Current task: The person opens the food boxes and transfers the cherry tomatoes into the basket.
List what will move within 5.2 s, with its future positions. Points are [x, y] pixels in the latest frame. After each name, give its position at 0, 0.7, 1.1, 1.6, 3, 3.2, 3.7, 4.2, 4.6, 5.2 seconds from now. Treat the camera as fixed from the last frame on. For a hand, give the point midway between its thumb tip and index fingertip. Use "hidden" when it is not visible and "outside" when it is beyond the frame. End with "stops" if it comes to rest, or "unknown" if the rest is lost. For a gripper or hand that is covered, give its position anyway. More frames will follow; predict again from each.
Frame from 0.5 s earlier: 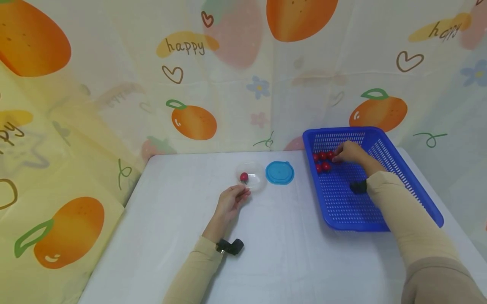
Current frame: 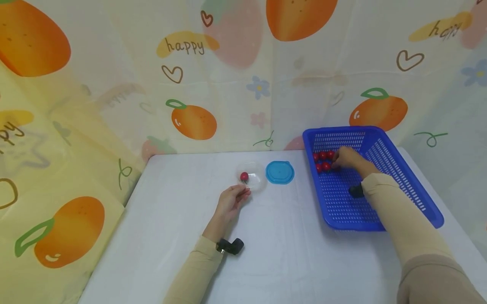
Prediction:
red cherry tomato: [244, 177] [244, 177] [244, 177] [244, 177] [244, 177] [244, 176] [243, 177] [244, 173] [250, 164] [272, 148]
right hand: [328, 164] [327, 150] [310, 139] [279, 143] [238, 178] [239, 180] [239, 180] [239, 176] [243, 167] [265, 151]

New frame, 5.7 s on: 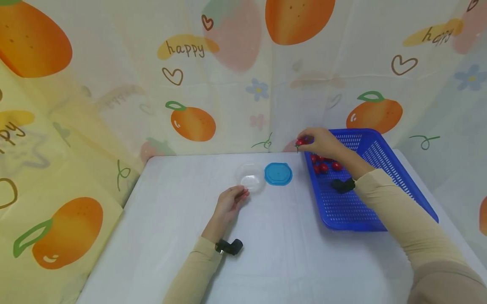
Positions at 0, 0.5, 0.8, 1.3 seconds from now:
red cherry tomato: [301, 143] [325, 152] [334, 159] [333, 172]
right hand: [293, 145] [318, 155] [325, 164] [326, 174]

